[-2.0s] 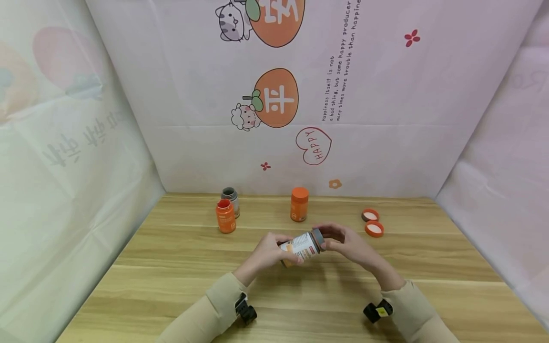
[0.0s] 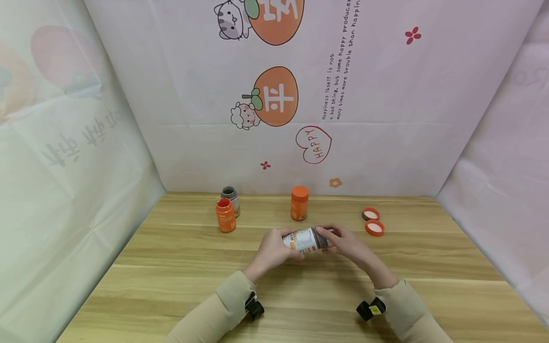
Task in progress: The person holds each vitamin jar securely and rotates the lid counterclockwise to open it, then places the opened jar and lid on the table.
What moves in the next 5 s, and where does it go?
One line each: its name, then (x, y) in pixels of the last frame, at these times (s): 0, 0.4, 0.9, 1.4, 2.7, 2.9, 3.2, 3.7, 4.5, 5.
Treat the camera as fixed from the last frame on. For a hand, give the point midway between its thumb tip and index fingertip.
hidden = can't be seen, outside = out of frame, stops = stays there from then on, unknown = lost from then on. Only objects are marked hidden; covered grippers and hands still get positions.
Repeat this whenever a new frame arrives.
right hand: (323, 228) (323, 230) (323, 237) (325, 241) (326, 227) (325, 229) (324, 231) (322, 231) (325, 237) (325, 225)

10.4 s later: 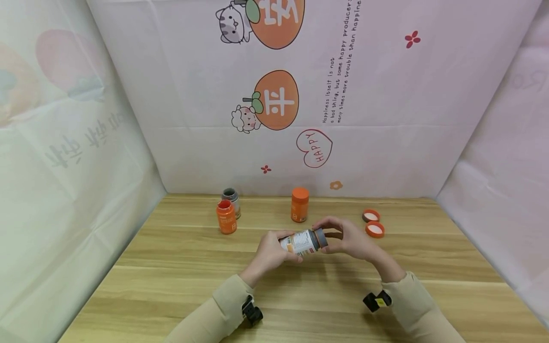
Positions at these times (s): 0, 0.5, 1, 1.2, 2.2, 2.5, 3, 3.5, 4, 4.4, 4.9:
gray vitamin jar with white label: (298, 244) (299, 245) (299, 244) (298, 244) (299, 242) (299, 239) (295, 234) (291, 230) (283, 230) (274, 230) (262, 229)
gray lid with orange inner rim: (321, 238) (323, 241) (323, 240) (322, 239) (323, 236) (325, 233) (327, 230) (332, 231) (338, 233) (343, 236) (350, 239)
left hand: (306, 247) (306, 247) (306, 247) (306, 246) (306, 246) (305, 244) (301, 241) (296, 238) (289, 237) (281, 236) (271, 235)
right hand: (323, 238) (322, 229) (323, 232) (322, 233) (323, 234) (327, 232) (330, 229) (336, 229) (340, 231) (345, 235) (351, 237)

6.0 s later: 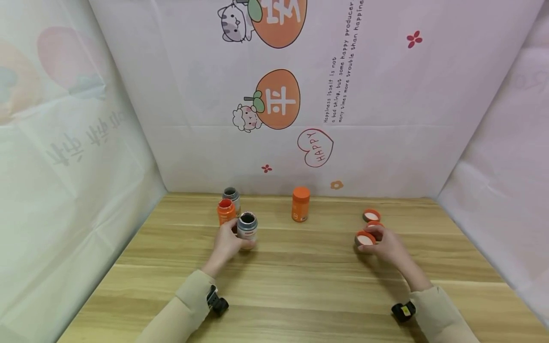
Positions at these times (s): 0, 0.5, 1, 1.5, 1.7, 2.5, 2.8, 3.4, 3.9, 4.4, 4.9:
gray vitamin jar with white label: (247, 230) (239, 229) (233, 231) (230, 231) (228, 231) (225, 231) (223, 231) stops
gray lid with orange inner rim: (365, 240) (372, 240) (376, 243) (379, 244) (379, 244) stops
left hand: (256, 233) (248, 233) (242, 233) (238, 235) (236, 234) (231, 234) (230, 234) (227, 234) (225, 233) (225, 232) (223, 237)
right hand: (367, 238) (374, 239) (379, 242) (382, 243) (383, 243) (387, 244) (387, 244) (388, 243) (388, 243) stops

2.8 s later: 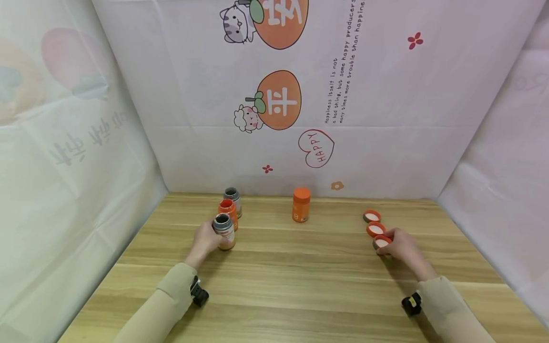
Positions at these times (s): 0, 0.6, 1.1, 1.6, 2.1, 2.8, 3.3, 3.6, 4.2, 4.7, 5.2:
left hand: (230, 234) (227, 234) (226, 233) (226, 232) (224, 236) (224, 249) (235, 250) (246, 250) (263, 238) (273, 229) (280, 224)
right hand: (388, 245) (388, 244) (389, 244) (389, 244) (392, 246) (394, 254) (382, 257) (372, 255) (358, 247) (351, 238) (346, 227)

